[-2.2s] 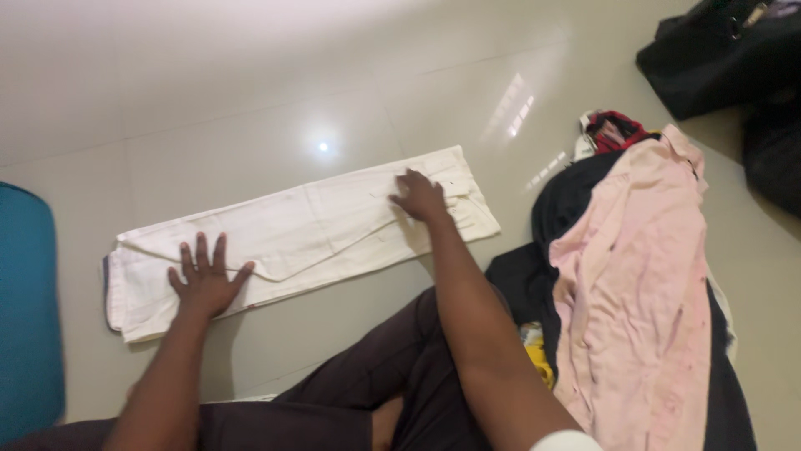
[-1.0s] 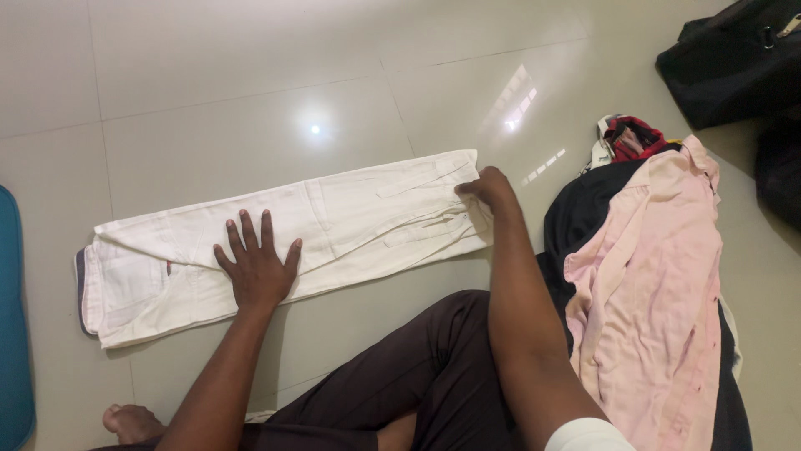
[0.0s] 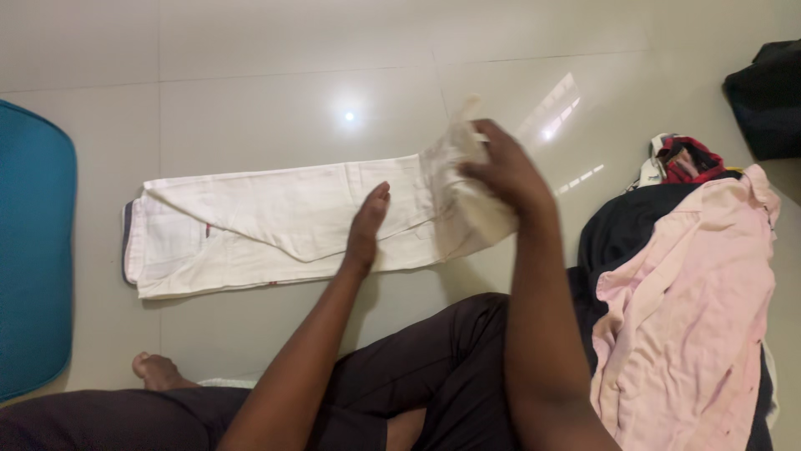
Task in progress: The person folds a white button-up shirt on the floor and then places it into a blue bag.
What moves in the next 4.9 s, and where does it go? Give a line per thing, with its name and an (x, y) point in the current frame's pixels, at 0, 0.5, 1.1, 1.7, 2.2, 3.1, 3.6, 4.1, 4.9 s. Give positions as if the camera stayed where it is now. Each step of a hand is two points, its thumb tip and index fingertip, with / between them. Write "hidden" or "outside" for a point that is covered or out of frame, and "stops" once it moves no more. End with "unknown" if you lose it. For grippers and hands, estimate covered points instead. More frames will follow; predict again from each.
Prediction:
white button-up shirt: (313, 222) (283, 225) (274, 227) (272, 228) (284, 225) (293, 229) (295, 225) (291, 231) (285, 226)
left hand: (379, 201)/(384, 185) (311, 203)/(355, 187) (313, 210)/(339, 208) (297, 205)/(320, 197) (314, 212)/(330, 202) (316, 210)/(309, 217) (335, 243)/(315, 243) (370, 207)/(353, 178) (354, 199)/(334, 169)
right hand: (462, 171)/(468, 130) (431, 159)/(431, 151) (367, 209)/(374, 180) (372, 194)/(384, 162) (394, 187)/(403, 176) (388, 199)/(392, 202) (423, 213)/(434, 192) (385, 188)/(393, 159) (389, 178)/(397, 154)

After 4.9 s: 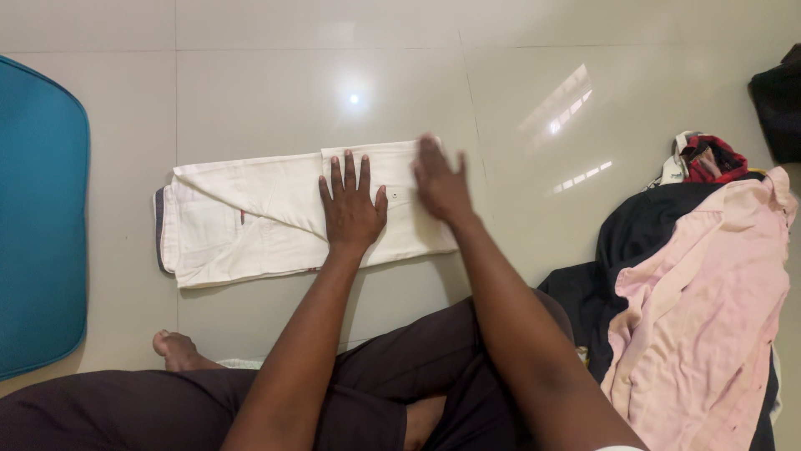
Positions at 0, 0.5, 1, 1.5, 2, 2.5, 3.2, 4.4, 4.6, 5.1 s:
white button-up shirt: (310, 213) (306, 212) (304, 213) (307, 214) (305, 220) (310, 226) (324, 221) stops
left hand: (384, 188)/(364, 156) (382, 189)/(360, 156) (382, 188)/(358, 155) (381, 190)/(357, 156) (356, 182)/(323, 152) (388, 242)/(365, 203) (337, 243)/(333, 238) (345, 248)/(327, 231) (346, 261)/(323, 235) (353, 265)/(331, 246)
right hand: (418, 168)/(425, 143) (417, 175)/(425, 151) (400, 187)/(407, 161) (417, 159)/(428, 138) (422, 168)/(423, 146) (434, 250)/(451, 220) (367, 282)/(363, 260) (371, 280)/(359, 265) (374, 276)/(364, 267) (375, 285)/(365, 264)

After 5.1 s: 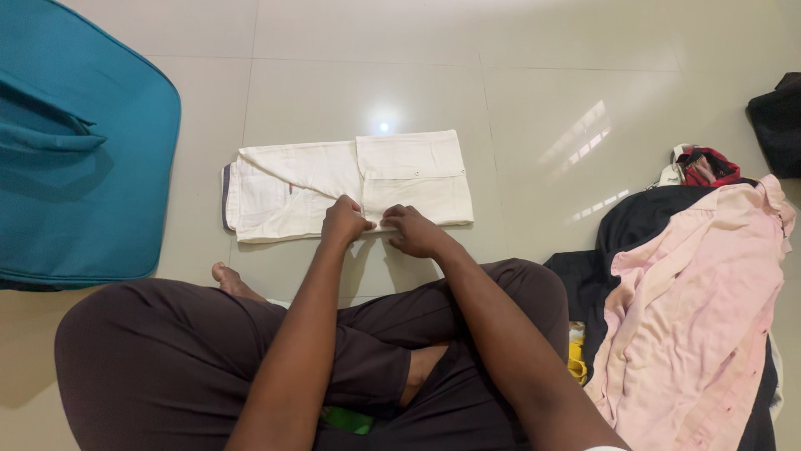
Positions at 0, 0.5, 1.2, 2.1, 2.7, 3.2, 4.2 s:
white button-up shirt: (349, 187) (349, 192) (349, 186) (423, 189) (376, 187) (371, 186) (363, 190)
left hand: (373, 227)/(355, 212) (399, 196)/(391, 174) (403, 190)/(371, 159) (396, 182)/(402, 180) (351, 187)/(370, 176) (343, 186)/(364, 173) (313, 207)/(298, 192)
right hand: (391, 242)/(383, 225) (448, 175)/(449, 167) (457, 166)/(469, 166) (504, 152)/(516, 156) (426, 171)/(427, 164) (388, 196)/(394, 166) (396, 193)/(400, 168)

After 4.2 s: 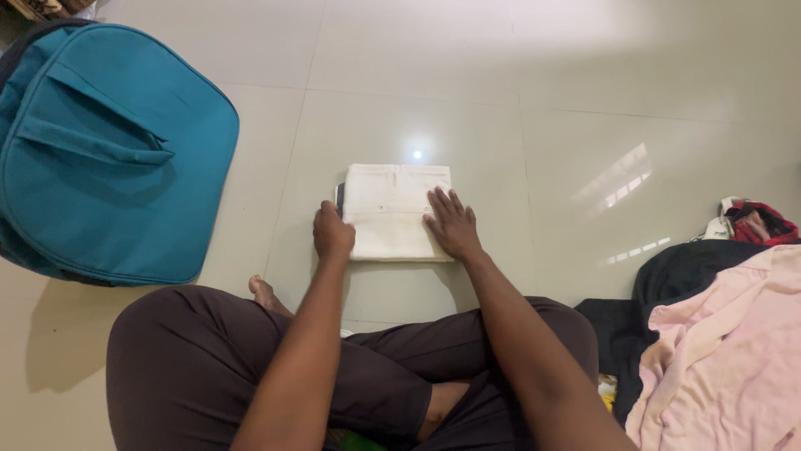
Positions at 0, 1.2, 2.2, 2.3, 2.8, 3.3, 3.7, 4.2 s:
white button-up shirt: (396, 213) (419, 212) (421, 235) (420, 237) (418, 230) (416, 236) stops
left hand: (347, 224)/(334, 208) (346, 179)/(389, 184) (385, 185)/(371, 191) (383, 187)/(373, 192) (380, 194)/(362, 190) (381, 258)/(368, 253) (374, 269)/(364, 267) (370, 267)/(358, 267)
right hand: (427, 219)/(433, 195) (418, 297)/(400, 246) (459, 194)/(469, 192) (462, 191)/(469, 191) (464, 206)/(472, 208) (462, 269)/(470, 269) (461, 268)/(467, 273) (461, 277)/(467, 270)

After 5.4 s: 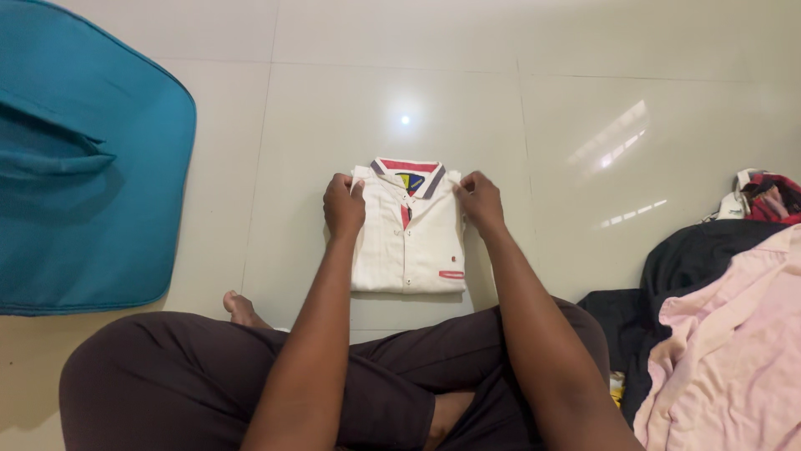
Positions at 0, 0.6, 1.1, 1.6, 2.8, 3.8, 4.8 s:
white button-up shirt: (407, 228) (406, 232) (404, 239) (409, 248) (410, 239) stops
left hand: (361, 181)/(351, 184) (363, 237)/(342, 226) (361, 287)/(343, 281) (355, 289)/(348, 284) (364, 179)/(353, 178) (398, 200)/(402, 189) (393, 197)/(399, 194)
right hand: (455, 188)/(463, 188) (455, 231)/(468, 217) (466, 267)/(468, 264) (461, 268)/(468, 264) (455, 190)/(464, 185) (405, 218)/(419, 207) (412, 216)/(410, 207)

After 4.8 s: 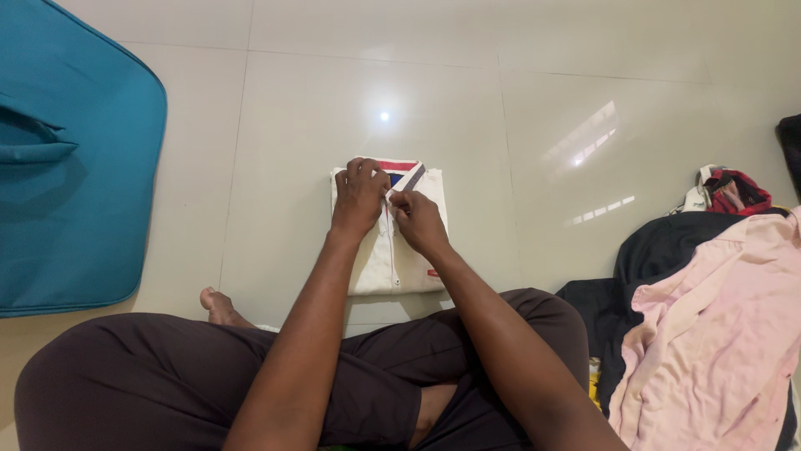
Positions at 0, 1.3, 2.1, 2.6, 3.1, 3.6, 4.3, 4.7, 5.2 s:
white button-up shirt: (390, 229) (390, 229) (386, 221) (395, 230) (385, 211) (384, 209) (386, 206) (391, 203) (391, 220)
left hand: (379, 189)/(384, 187) (387, 202)/(337, 171) (379, 205)/(336, 175) (369, 227)/(334, 194) (372, 212)/(342, 178) (366, 209)/(342, 178) (366, 183)/(341, 152) (372, 195)/(343, 166) (365, 251)/(334, 218)
right hand: (397, 209)/(395, 200) (401, 195)/(436, 166) (388, 211)/(419, 182) (404, 212)/(424, 187) (395, 193)/(418, 165) (403, 195)/(418, 168) (392, 199)/(414, 170) (396, 195)/(419, 167) (417, 227)/(437, 192)

